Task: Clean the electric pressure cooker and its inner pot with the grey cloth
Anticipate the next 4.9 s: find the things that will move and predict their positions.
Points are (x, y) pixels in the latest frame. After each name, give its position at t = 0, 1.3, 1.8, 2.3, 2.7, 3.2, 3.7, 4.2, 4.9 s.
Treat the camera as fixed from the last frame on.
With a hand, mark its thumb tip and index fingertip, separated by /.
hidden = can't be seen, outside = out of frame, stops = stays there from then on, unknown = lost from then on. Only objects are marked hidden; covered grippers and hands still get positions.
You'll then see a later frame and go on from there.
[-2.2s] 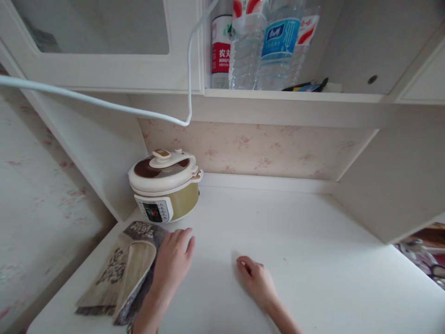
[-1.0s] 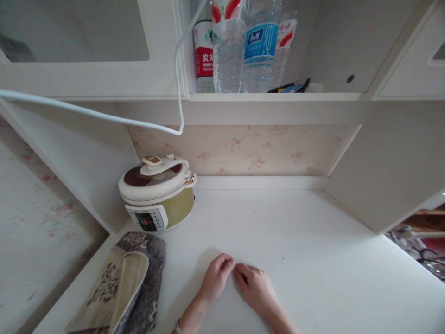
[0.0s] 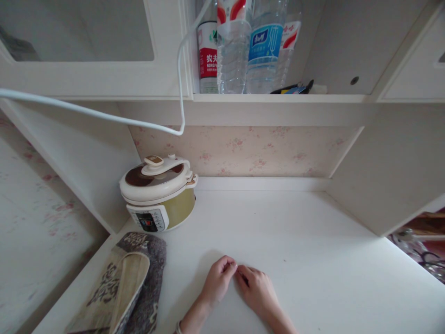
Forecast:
left hand: (237, 262)/(238, 269) (234, 263)/(234, 269) (233, 263)/(234, 269) (233, 265)/(234, 271) (233, 261)/(233, 266) (232, 261)/(233, 266) (217, 272)/(218, 280) (205, 294)/(207, 302) (201, 297)/(206, 295)

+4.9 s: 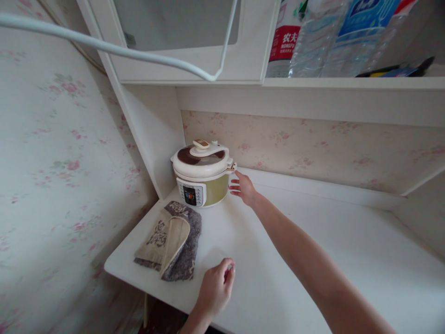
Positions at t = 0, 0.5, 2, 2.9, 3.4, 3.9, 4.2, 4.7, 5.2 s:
olive and white pressure cooker body: (203, 186) (203, 186) (225, 193) (266, 209) stops
round pressure cooker lid: (201, 157) (201, 157) (228, 163) (272, 174) (267, 176) (266, 177) (267, 178) stops
left hand: (233, 268)/(236, 268) (232, 264)/(235, 267) (234, 264)/(235, 269) (264, 208)/(242, 183) (263, 209)/(240, 185) (261, 208)/(236, 184) stops
right hand: (235, 172)/(234, 176) (232, 164)/(230, 167) (258, 177)/(256, 179) (322, 179)/(321, 173) (257, 155)/(262, 153) (254, 157)/(262, 156) (256, 158)/(260, 157) (258, 159)/(260, 156) (260, 158)/(261, 156)

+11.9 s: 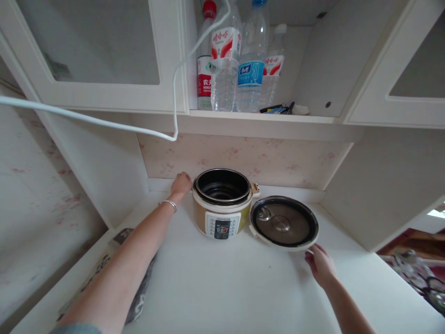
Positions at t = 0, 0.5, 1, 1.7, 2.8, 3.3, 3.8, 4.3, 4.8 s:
black and gold inner pot: (222, 187) (223, 187) (223, 182) (224, 174) (144, 195) (143, 227) (151, 247) stops
grey patterned cloth: (136, 292) (136, 292) (136, 292) (136, 292) (121, 283) (220, 310) (243, 317) (244, 320) (264, 310)
left hand: (189, 176)/(189, 178) (201, 189)/(196, 188) unknown
right hand: (305, 244)/(307, 244) (308, 273)/(307, 271) (308, 275)/(306, 272) (306, 273)/(305, 272) outside/(110, 330) outside (252, 319)/(258, 277) (259, 283)/(256, 285) unknown

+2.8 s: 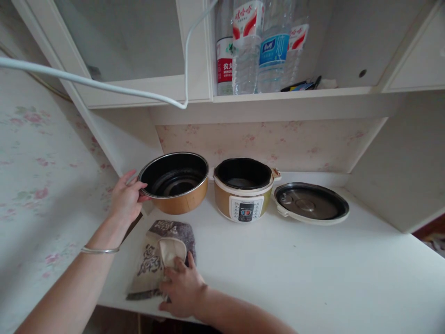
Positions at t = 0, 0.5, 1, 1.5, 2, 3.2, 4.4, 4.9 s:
black and gold inner pot: (175, 182) (176, 209) (185, 227) stops
grey patterned cloth: (164, 255) (253, 277) (274, 284) (276, 286) (295, 278) (290, 280) (299, 289) (282, 278)
left hand: (147, 184)/(137, 168) (152, 217)/(140, 201) (163, 236)/(151, 222) (160, 235)/(150, 229) (256, 271)/(261, 259) outside/(282, 333) (292, 270)/(281, 266) (279, 265)/(286, 250)
right hand: (158, 311)/(162, 289) (282, 305)/(272, 305) (283, 286)/(285, 252) (288, 256)/(285, 258) unknown

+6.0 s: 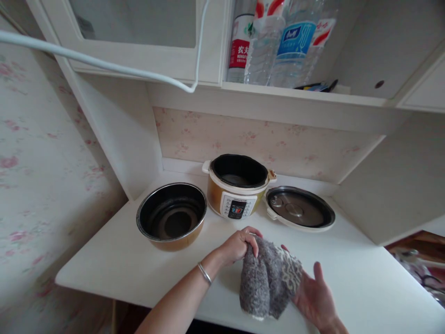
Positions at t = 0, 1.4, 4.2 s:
black and gold inner pot: (172, 215) (175, 213) (178, 206)
grey patterned cloth: (268, 276) (150, 209) (182, 216)
left hand: (252, 252)/(257, 257) (138, 222)/(138, 213) (147, 195)/(152, 189)
right hand: (308, 263)/(287, 259) (144, 216)/(146, 209) (181, 220)/(175, 216)

